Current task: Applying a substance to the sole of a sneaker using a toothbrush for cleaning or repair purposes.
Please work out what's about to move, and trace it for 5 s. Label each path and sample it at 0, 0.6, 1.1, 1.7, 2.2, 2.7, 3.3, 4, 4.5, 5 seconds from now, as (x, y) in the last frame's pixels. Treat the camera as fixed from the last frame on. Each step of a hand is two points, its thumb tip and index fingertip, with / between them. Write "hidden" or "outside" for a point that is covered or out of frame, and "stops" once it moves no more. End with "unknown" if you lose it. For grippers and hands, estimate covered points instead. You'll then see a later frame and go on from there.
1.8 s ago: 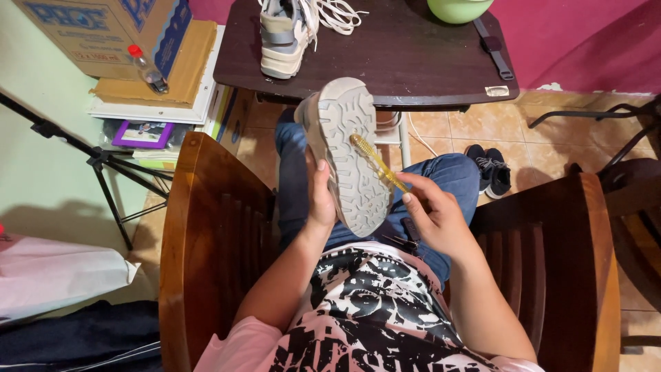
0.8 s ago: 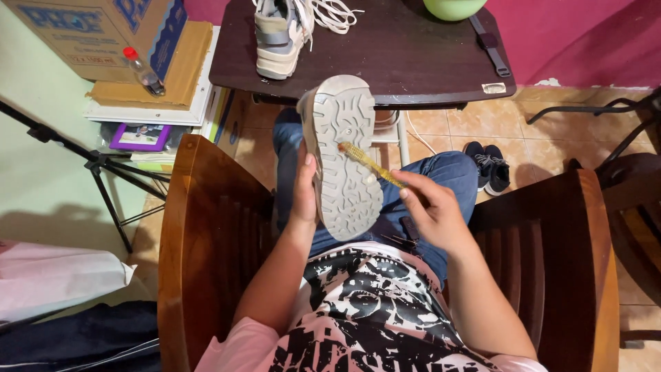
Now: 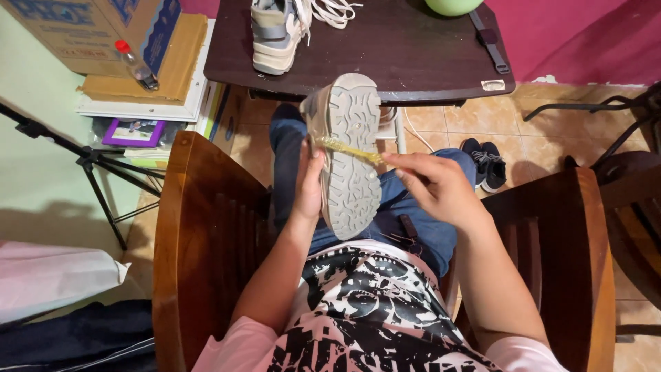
unlaced white and grey sneaker: (346, 154) (323, 141) (336, 145) (389, 194) (385, 183) (391, 148) (363, 145) stops
yellow toothbrush: (355, 152) (362, 148) (383, 145) (485, 149) (485, 169) (458, 186) (431, 169) (414, 164) stops
left hand: (330, 144)/(315, 123) (329, 146)/(297, 123) (345, 158)/(311, 127) (390, 215)/(388, 178) (383, 208)/(404, 179) (400, 210)/(356, 154) (365, 188)/(339, 159) (366, 179)/(333, 156) stops
right hand: (399, 172)/(386, 161) (408, 176)/(393, 162) (413, 177)/(409, 153) (427, 174)/(450, 170) (422, 171)/(441, 172) (419, 167)/(406, 168) (393, 177)/(395, 186) (387, 178)/(385, 185) stops

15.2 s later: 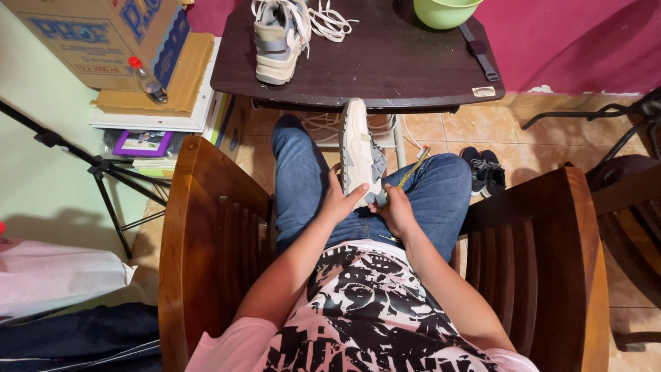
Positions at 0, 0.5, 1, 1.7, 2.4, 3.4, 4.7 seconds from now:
unlaced white and grey sneaker: (360, 155) (360, 155) (360, 155) (361, 155) (361, 155) (348, 152) (342, 148)
yellow toothbrush: (413, 169) (413, 169) (413, 169) (413, 170) (413, 169) (420, 146) outside
left hand: (369, 186)/(339, 164) (369, 186)/(339, 165) (368, 186)/(338, 164) (368, 186)/(339, 164) (368, 186)/(339, 164) (353, 178)/(331, 163) (342, 175)/(331, 163)
right hand: (385, 183)/(383, 188) (385, 183)/(383, 188) (385, 182)/(382, 188) (385, 183)/(382, 187) (386, 183)/(383, 188) (410, 164)/(394, 170) outside

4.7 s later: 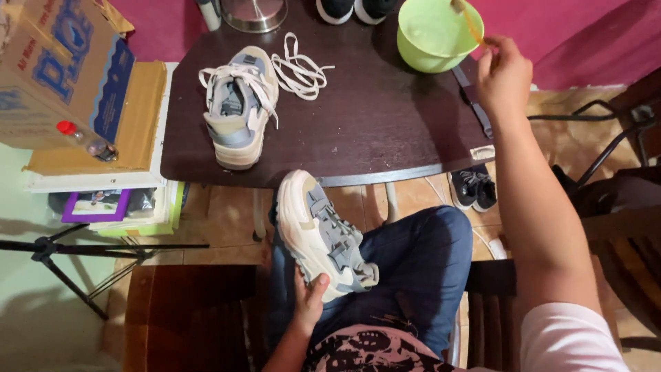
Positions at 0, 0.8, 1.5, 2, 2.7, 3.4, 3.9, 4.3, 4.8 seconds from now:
unlaced white and grey sneaker: (321, 236) (329, 245) (334, 252) (367, 294) (406, 307) (402, 294) (410, 311) (423, 318) (420, 317)
yellow toothbrush: (473, 27) (455, 71) (464, 112) (451, 252) (485, 292) (499, 253) (490, 273) (472, 283) (441, 336)
left hand: (323, 276)/(310, 252) (331, 284)/(317, 255) (334, 310)/(319, 263) (372, 362)/(344, 284) outside/(377, 306) (424, 358)/(364, 299) outside/(383, 314) outside/(392, 314) outside/(401, 313)
right hand: (491, 52)/(485, 39) (475, 94)/(472, 77) (480, 135)/(469, 106) (505, 288)/(490, 269) (531, 327)/(521, 310) (537, 303)/(512, 292) (529, 320)/(512, 305) (516, 328)/(504, 308) (493, 362)/(482, 352)

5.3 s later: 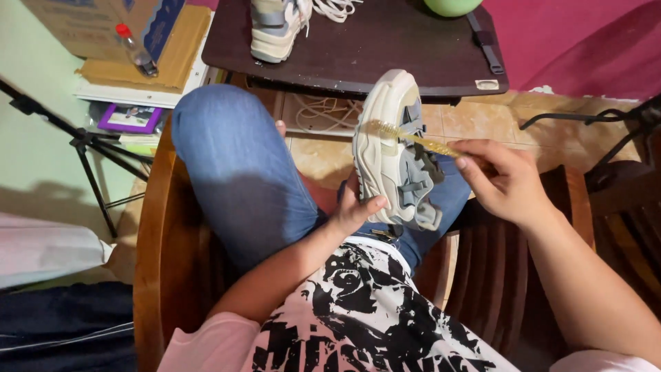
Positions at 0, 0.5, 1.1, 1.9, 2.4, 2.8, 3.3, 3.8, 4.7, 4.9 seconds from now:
yellow toothbrush: (418, 139) (409, 138) (427, 131) (417, 130) (419, 132) (437, 118) (444, 123) (433, 136) (451, 112) (441, 127)
left hand: (384, 198)/(382, 161) (383, 188)/(376, 161) (385, 187)/(379, 163) (372, 187)/(379, 168) (389, 182)/(371, 156) (386, 182)/(361, 154) (395, 190)/(370, 158) (393, 187)/(366, 157) (391, 184)/(367, 154) (388, 184)/(368, 155)
right hand: (460, 162)/(454, 150) (451, 152)/(444, 143) (459, 147)/(451, 133) (444, 155)/(437, 143) (455, 152)/(448, 143) (470, 145)/(466, 134) (474, 145)/(470, 132) (467, 153)/(461, 143) (485, 140)/(483, 128) (475, 148)/(469, 137)

